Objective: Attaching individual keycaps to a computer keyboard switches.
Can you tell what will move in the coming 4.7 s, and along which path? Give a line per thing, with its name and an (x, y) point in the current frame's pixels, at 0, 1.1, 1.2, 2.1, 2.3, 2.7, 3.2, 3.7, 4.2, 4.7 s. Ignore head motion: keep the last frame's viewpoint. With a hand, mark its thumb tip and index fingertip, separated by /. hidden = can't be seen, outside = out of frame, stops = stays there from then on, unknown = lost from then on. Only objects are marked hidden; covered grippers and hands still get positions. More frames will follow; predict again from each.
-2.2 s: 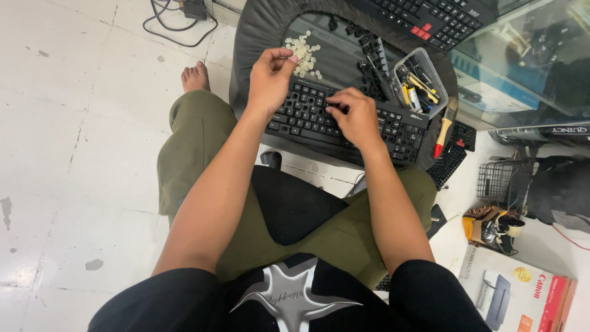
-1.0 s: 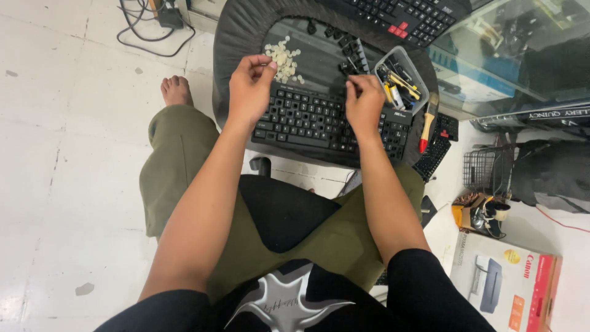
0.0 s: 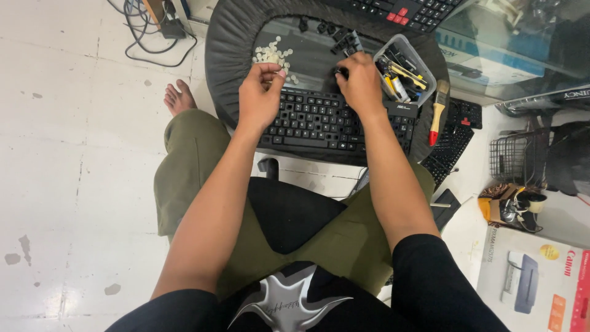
black keycap: (338, 71) (403, 141) (402, 139) (400, 137) (401, 139) (392, 129) (388, 128) hidden hidden hidden
left hand: (282, 72)/(280, 70) (303, 89)/(300, 85) (303, 95)/(300, 89) (301, 107)/(297, 99) (301, 108)/(298, 100) (303, 109)/(300, 101) (303, 109)/(300, 101) (303, 109)/(300, 101) (303, 111)/(298, 101) (301, 97)/(300, 87)
right hand: (338, 75)/(339, 65) (403, 144)/(404, 136) (403, 144)/(402, 135) (400, 142)/(399, 133) (402, 142)/(402, 133) (391, 132)/(391, 125) (388, 129)/(386, 126) (388, 125)/(387, 124) (342, 74)/(344, 64) (341, 70)/(339, 60)

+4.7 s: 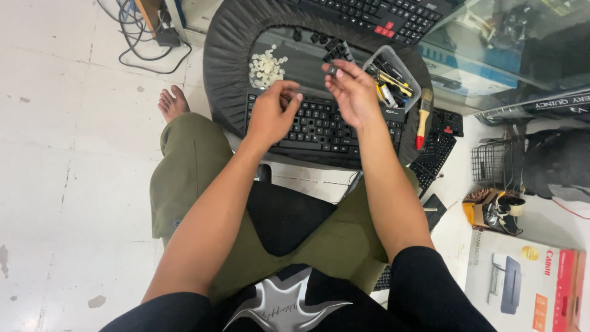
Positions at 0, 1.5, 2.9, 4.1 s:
black keycap: (332, 70) (315, 103) (379, 147) (386, 148)
left hand: (299, 97)/(298, 88) (311, 99)/(310, 93) (327, 133)/(328, 121) (326, 134)/(326, 123)
right hand: (336, 73)/(334, 64) (315, 107)/(319, 98) (382, 151)/(381, 142) (383, 151)/(388, 144)

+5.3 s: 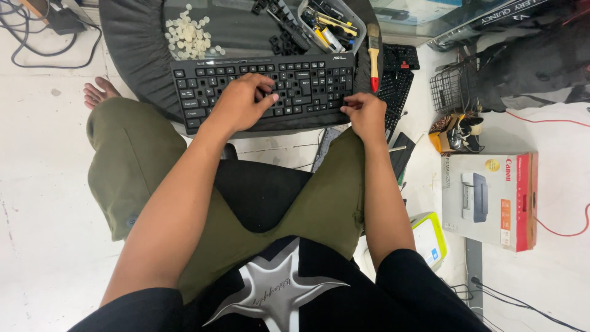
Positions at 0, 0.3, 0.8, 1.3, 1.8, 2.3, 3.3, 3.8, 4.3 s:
black keycap: hidden hidden hidden hidden hidden (270, 40) (259, 66) (258, 69) (270, 72)
left hand: (272, 97)/(271, 85) (273, 98)/(271, 84) (274, 99)/(272, 85) (274, 99)/(272, 85) (274, 99)/(272, 86) (244, 66)/(242, 56) (256, 72)/(253, 64) (259, 75)/(256, 69) (223, 71)/(224, 61)
right hand: (342, 109)/(345, 99) (341, 107)/(343, 99) (342, 104)/(343, 98) (343, 102)/(344, 99) (319, 65)/(317, 59) (269, 45)/(272, 35) (261, 79)/(261, 57) (262, 75)/(258, 62) (272, 78)/(267, 66)

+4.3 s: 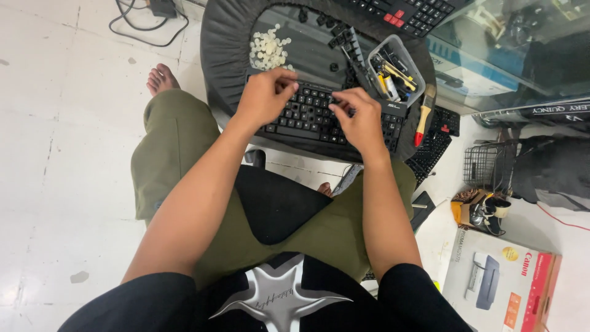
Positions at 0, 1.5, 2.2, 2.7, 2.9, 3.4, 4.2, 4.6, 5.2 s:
black keycap: hidden (329, 66) (306, 71) (310, 78) (310, 80) (263, 102) hidden hidden hidden
left hand: (292, 86)/(295, 78) (232, 35)/(233, 27) (305, 71)/(304, 62) (308, 80)/(306, 75) (292, 68)/(293, 65) (260, 91)/(249, 68) (257, 101)/(244, 70) (250, 63)/(238, 52) (254, 55)/(249, 48)
right hand: (332, 105)/(332, 94) (331, 68)/(328, 60) (305, 79)/(309, 61) (311, 85)/(314, 68) (309, 85)/(312, 70) (264, 106)/(264, 99) (264, 108)/(266, 107) (326, 58)/(324, 42) (319, 48)/(317, 36)

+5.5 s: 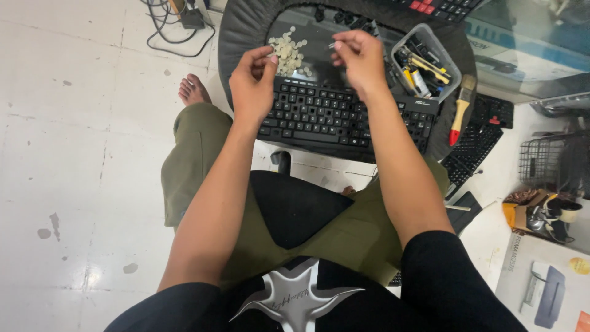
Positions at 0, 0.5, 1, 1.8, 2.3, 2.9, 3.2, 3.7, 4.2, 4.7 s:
black keycap: (332, 45) (326, 68) (327, 79) (449, 98) (443, 114) (449, 123) (422, 119) (407, 116) (394, 114) (392, 116)
left hand: (273, 59)/(271, 50) (319, 72)/(323, 63) (325, 87)/(323, 76) (329, 98)/(329, 86) (327, 94)/(326, 84) (332, 88)/(333, 82) (333, 89)/(333, 80) (327, 91)/(323, 79) (327, 99)/(324, 85) (326, 98)/(324, 86)
right hand: (337, 46)/(333, 38) (333, 69)/(331, 65) (332, 81)/(330, 76) (448, 105)/(459, 93) (441, 120)/(449, 111) (447, 128)/(453, 119) (419, 125)/(422, 113) (406, 120)/(408, 110) (395, 120)/(395, 110) (393, 122)/(393, 113)

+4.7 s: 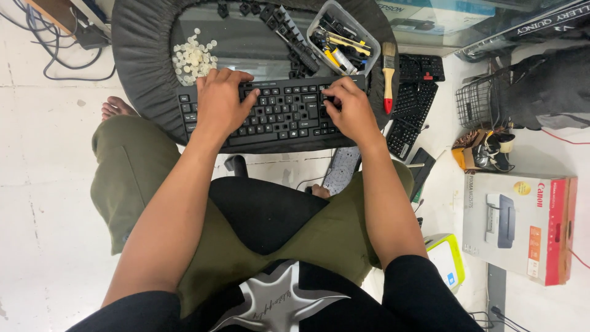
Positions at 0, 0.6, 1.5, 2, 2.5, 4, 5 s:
black keycap: hidden hidden hidden hidden (272, 53) (261, 89) (296, 110)
left hand: (254, 93)/(249, 81) (254, 94)/(249, 80) (249, 94)/(243, 79) (219, 97)/(210, 82) (221, 98)/(213, 80) (259, 86)/(260, 79) (256, 78)/(256, 69)
right hand: (327, 102)/(324, 93) (325, 102)/(323, 92) (325, 98)/(322, 93) (293, 71)/(299, 65) (275, 54)/(275, 43) (262, 95)/(257, 86) (296, 117)/(293, 103)

